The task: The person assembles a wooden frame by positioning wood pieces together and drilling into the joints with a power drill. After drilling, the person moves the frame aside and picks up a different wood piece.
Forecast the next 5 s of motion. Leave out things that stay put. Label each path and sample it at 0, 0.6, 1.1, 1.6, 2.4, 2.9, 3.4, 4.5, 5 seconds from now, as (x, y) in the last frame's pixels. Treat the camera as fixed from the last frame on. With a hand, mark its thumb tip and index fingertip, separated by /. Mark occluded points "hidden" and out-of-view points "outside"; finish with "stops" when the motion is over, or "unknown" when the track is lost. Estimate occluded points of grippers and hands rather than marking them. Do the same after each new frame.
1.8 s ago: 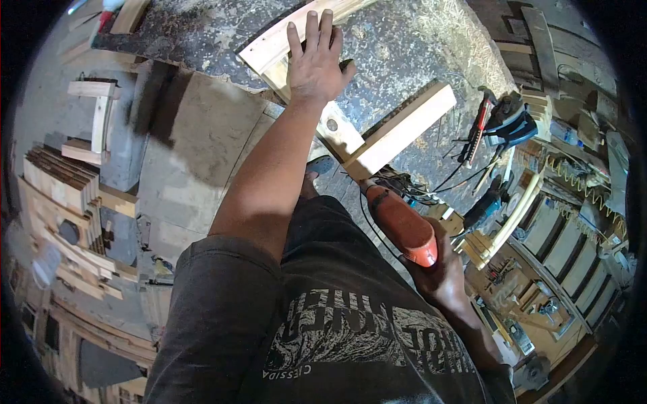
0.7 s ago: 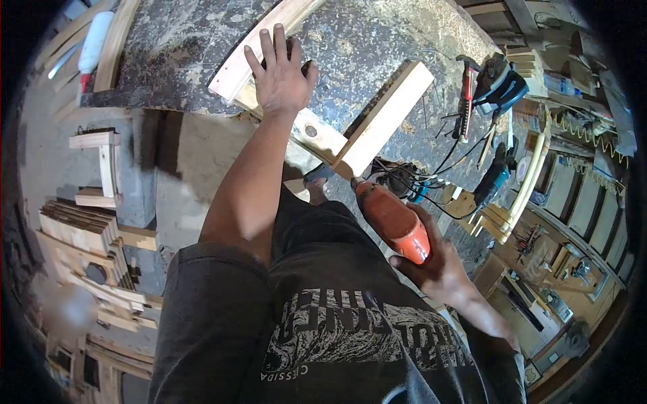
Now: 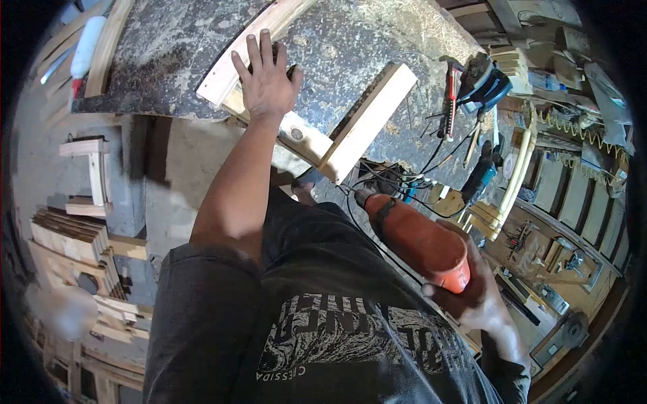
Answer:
orange power drill: (420, 240) (420, 208) (418, 206) (413, 201) (404, 194) (391, 188) (394, 190) (446, 255) (469, 244)
U-shaped wooden frame: (291, 129) (291, 130) (291, 130) (291, 130) (292, 130) (291, 130) (290, 129) (274, 125) (298, 132)
left hand: (295, 67)/(278, 42) (295, 66)/(277, 43) (294, 66)/(277, 43) (295, 66)/(277, 43) (295, 66)/(277, 44) (294, 67)/(276, 44) (294, 66)/(278, 43) (295, 73)/(280, 41) (329, 135)/(314, 110)
right hand: (422, 291)/(440, 222) (423, 251)/(438, 197) (422, 249)/(437, 195) (419, 244)/(432, 190) (410, 232)/(421, 181) (397, 225)/(406, 174) (399, 228)/(410, 176) (447, 279)/(441, 264) (468, 271)/(466, 250)

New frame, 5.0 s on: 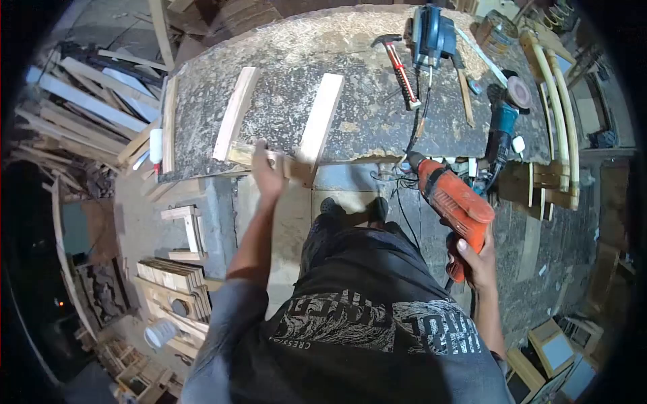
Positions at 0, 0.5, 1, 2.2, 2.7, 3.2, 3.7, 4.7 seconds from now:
orange power drill: (455, 200) (410, 165) (352, 133) hidden hidden hidden hidden hidden
U-shaped wooden frame: (265, 160) (240, 154) (214, 145) (227, 136) (177, 138) (119, 184) (128, 275) (150, 295)
left hand: (279, 153)/(263, 141) (284, 181)/(260, 170) (244, 209)/(225, 204) (220, 243)/(222, 246) (233, 262)/(236, 267) (232, 289)/(237, 291) (242, 338)/(248, 340) (251, 357)/(261, 356)
right hand: (461, 238)/(467, 213) (419, 205)/(426, 158) (360, 170)/(349, 131) (286, 151)/(272, 130) (222, 144)/(212, 131) (142, 186)/(136, 171) (138, 275)/(132, 268) (160, 286)/(153, 286)

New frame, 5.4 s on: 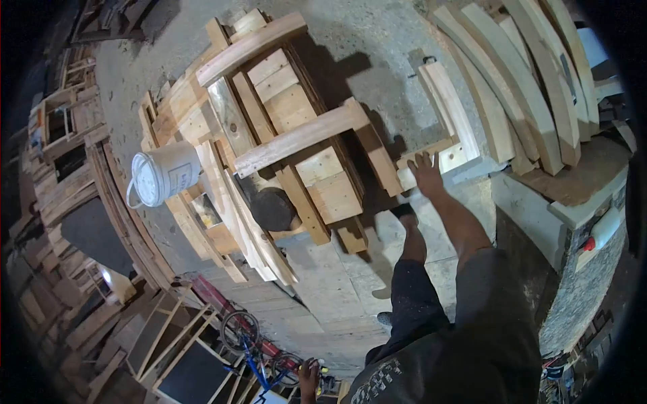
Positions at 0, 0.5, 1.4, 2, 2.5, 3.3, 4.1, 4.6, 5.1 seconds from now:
orange power drill: hidden hidden (534, 365) (534, 365) (536, 365) (518, 390) (525, 398) (535, 388) (538, 386)
U-shaped wooden frame: (440, 165) (453, 218) (542, 384) (540, 345) (538, 356) stops
left hand: (316, 363)/(314, 358) (317, 355)/(313, 350) (352, 325)/(350, 321) (485, 321)/(485, 310) (549, 323)/(544, 311) (564, 320)/(564, 308) (566, 324)/(574, 313) stops
right hand: (417, 174)/(410, 161) (435, 240)/(428, 216) (543, 400)/(549, 387) (536, 351)/(535, 341) (530, 373)/(536, 378) (512, 396)/(523, 399) outside (540, 402)/(538, 395) (543, 398)/(545, 392)

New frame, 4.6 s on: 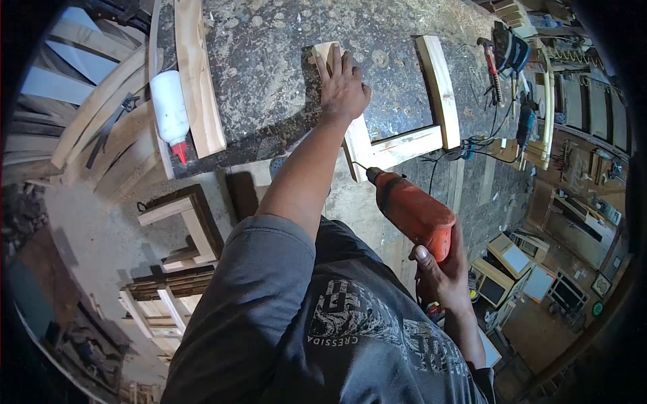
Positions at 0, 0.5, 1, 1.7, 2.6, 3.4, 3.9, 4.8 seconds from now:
orange power drill: (414, 211) (410, 209) (412, 199) (408, 197) (404, 195) (404, 195) (403, 193) (411, 197)
right hand: (416, 248)/(437, 210) (404, 243)/(433, 202) (403, 231)/(430, 192) (401, 227)/(425, 189) (396, 226)/(422, 183) (396, 223)/(422, 180) (397, 222)/(422, 180) (408, 233)/(430, 184)

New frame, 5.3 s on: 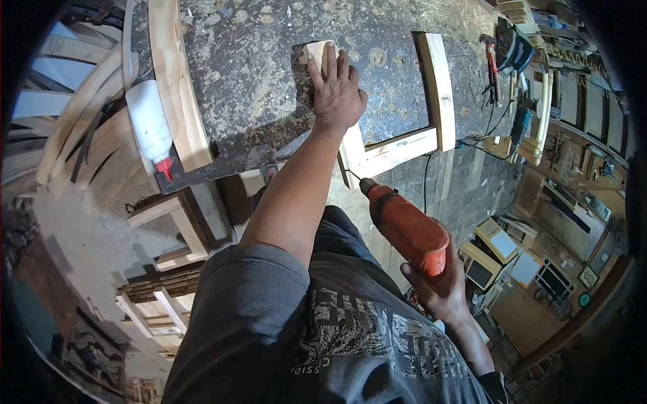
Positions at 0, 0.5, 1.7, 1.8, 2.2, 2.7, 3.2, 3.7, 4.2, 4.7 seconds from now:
orange power drill: (408, 227) (407, 225) (395, 209) (395, 209) (394, 208) (387, 202) (386, 204) (406, 221) (413, 248) (410, 246)
right hand: (403, 269)/(429, 220) (401, 267)/(428, 217) (392, 248)/(415, 201) (392, 247)/(415, 200) (390, 246)/(413, 199) (386, 239)/(406, 194) (380, 240)/(405, 196) (403, 264)/(428, 214) (406, 285)/(432, 245) (402, 281)/(427, 241)

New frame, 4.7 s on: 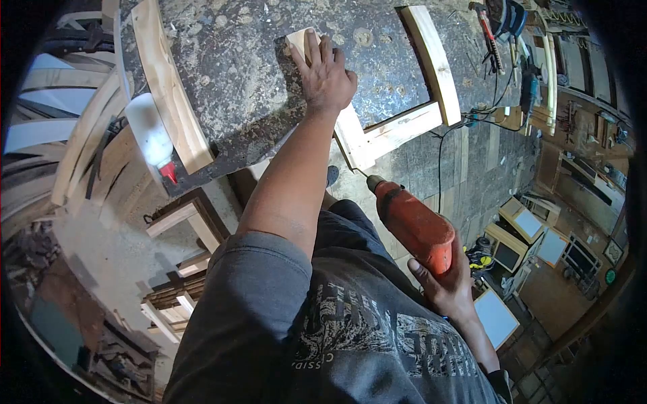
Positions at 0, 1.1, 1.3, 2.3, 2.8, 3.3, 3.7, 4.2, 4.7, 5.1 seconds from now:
orange power drill: (414, 224) (412, 220) (412, 218) (406, 212) (403, 208) (400, 206) (398, 205) (395, 201) (389, 197) (390, 198)
right hand: (409, 262)/(435, 218) (407, 260)/(436, 211) (407, 259)/(435, 208) (401, 250)/(426, 201) (399, 246)/(422, 197) (396, 244)/(420, 197) (396, 242)/(418, 195) (394, 239)/(415, 191) (390, 234)/(408, 184) (389, 236)/(409, 186)

